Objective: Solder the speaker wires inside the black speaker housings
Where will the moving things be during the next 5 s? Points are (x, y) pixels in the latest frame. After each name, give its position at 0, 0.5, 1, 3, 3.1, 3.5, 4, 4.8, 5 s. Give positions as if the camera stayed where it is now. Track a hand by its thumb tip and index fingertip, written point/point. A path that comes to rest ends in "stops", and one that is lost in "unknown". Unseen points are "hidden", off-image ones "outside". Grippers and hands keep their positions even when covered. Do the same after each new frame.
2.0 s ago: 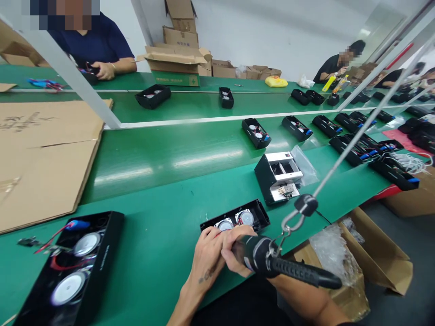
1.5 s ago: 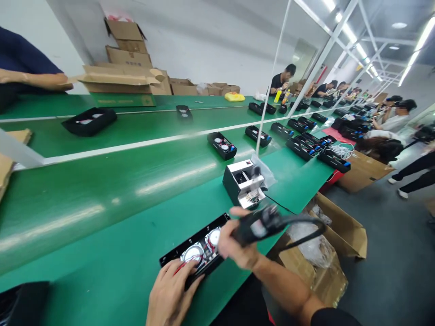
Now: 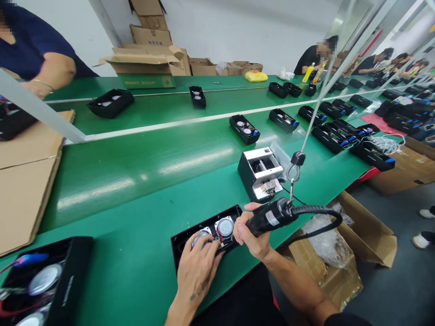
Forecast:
black electric screwdriver: (266, 218) (275, 221) (284, 224) (274, 187) stops
black speaker housing: (209, 238) (200, 232) (199, 247) (163, 137) stops
black speaker housing: (44, 285) (44, 285) (44, 285) hidden hidden (129, 311) (201, 252) (195, 253) (199, 249)
left hand: (219, 246)/(221, 246) (221, 247)/(222, 246) (197, 254)/(207, 246) unknown

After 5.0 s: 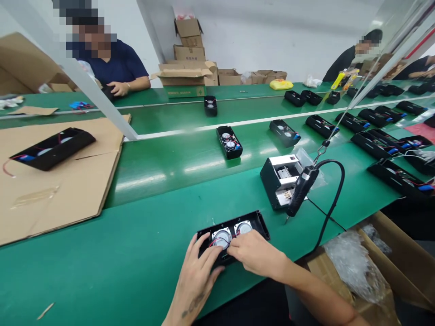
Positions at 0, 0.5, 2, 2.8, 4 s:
black electric screwdriver: (302, 191) (302, 191) (302, 191) (311, 200) (275, 227)
black speaker housing: (232, 238) (233, 238) (231, 226) (233, 236) (240, 226)
left hand: (217, 259)/(222, 248) (213, 261)/(227, 254) (224, 241)/(219, 224) (220, 253)/(224, 254) (235, 242)/(239, 238)
right hand: (240, 251)/(235, 257) (241, 262)/(236, 261) (227, 238)/(222, 231) (293, 199)/(297, 197) (240, 238)/(244, 216)

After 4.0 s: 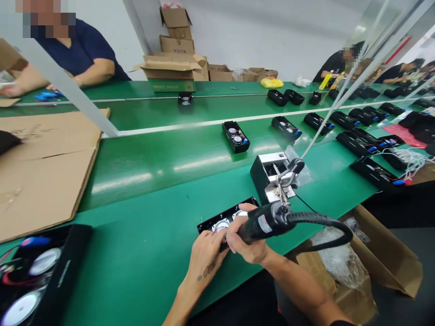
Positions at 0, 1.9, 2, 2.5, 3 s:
black electric screwdriver: (262, 225) (298, 178) (301, 190) (291, 218) (280, 226)
black speaker housing: (229, 225) (224, 229) (223, 230) (222, 234) (221, 233)
left hand: (224, 242)/(228, 237) (230, 247)/(229, 235) (237, 246)/(236, 234) (239, 237)/(240, 239) (239, 237)/(239, 240)
right hand: (227, 237)/(231, 215) (284, 185)/(293, 175) (286, 192)/(293, 180) (268, 219)/(279, 205) (255, 224)/(265, 212)

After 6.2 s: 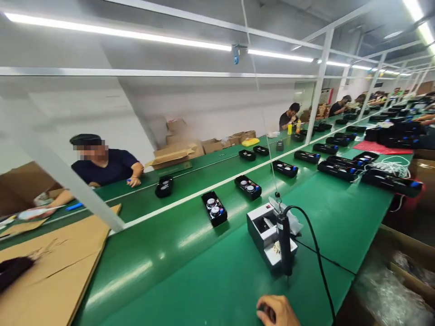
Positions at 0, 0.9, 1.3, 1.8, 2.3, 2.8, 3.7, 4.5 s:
black speaker housing: hidden hidden outside (209, 320) (209, 305) (207, 313) (203, 315) outside
right hand: (261, 316)/(256, 313) outside outside/(241, 291) outside/(256, 281) outside outside outside outside

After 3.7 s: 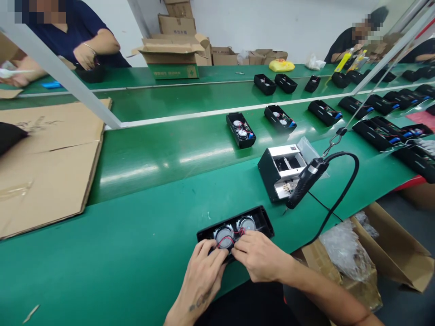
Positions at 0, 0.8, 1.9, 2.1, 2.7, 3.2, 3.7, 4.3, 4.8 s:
black electric screwdriver: (306, 183) (306, 183) (306, 183) (306, 183) (306, 183) (306, 183) (302, 183) (333, 172) (327, 210)
black speaker housing: (235, 235) (233, 221) (233, 220) (233, 220) (231, 220) (236, 222) (235, 234) (240, 224) (238, 220)
left hand: (221, 256)/(229, 256) (222, 235)/(218, 221) (223, 234)/(214, 219) (222, 232)/(214, 219) (223, 231)/(213, 214) (223, 239)/(218, 225) (225, 249)/(228, 252) (234, 243)/(232, 242) (234, 232)/(234, 228)
right hand: (242, 258)/(236, 256) (231, 235)/(226, 227) (226, 233)/(224, 225) (225, 235)/(223, 224) (224, 233)/(225, 222) (229, 238)/(222, 226) (296, 183)/(301, 179) (311, 163)/(317, 165) (302, 216)/(298, 197)

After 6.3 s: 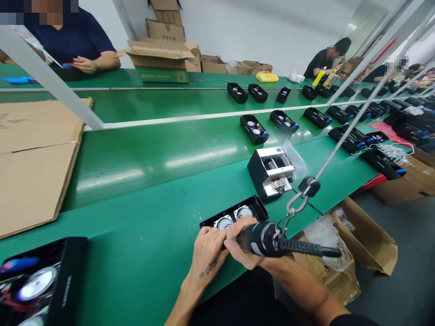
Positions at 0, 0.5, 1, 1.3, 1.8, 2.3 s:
black electric screwdriver: (275, 221) (292, 214) (304, 169) (315, 197) (291, 208) (317, 211)
black speaker housing: (235, 222) (229, 223) stops
left hand: (227, 238)/(227, 243) (226, 239)/(225, 236) (234, 238)/(234, 230) (238, 236)/(240, 230) (236, 234)/(240, 231) (246, 240)/(248, 235)

